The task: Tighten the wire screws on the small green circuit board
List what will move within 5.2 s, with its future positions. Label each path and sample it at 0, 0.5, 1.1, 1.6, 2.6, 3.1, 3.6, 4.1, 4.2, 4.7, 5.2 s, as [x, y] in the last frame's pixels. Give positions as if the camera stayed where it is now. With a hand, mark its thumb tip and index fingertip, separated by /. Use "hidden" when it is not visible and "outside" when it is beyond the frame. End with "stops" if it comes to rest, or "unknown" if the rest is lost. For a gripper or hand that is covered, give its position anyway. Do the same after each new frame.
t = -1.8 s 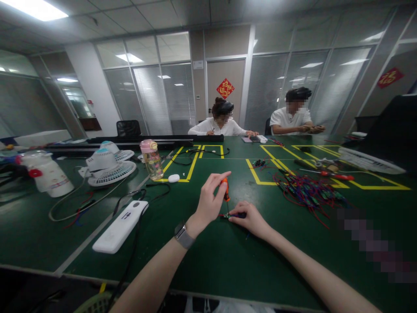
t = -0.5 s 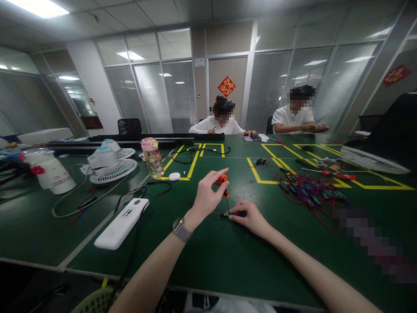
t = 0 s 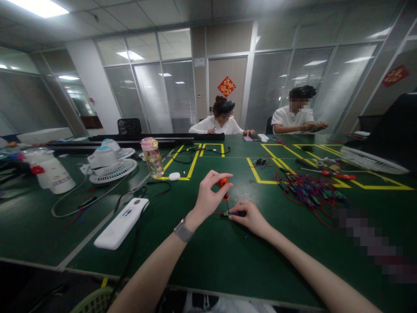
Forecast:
left hand: [230, 184]/[233, 176] [230, 182]/[230, 174] [226, 180]/[231, 169] [230, 184]/[232, 172] [226, 181]/[230, 167] [232, 186]/[231, 171] [227, 183]/[230, 166] [229, 184]/[233, 171] [232, 187]/[233, 174] [229, 185]/[233, 168] [228, 184]/[233, 170]

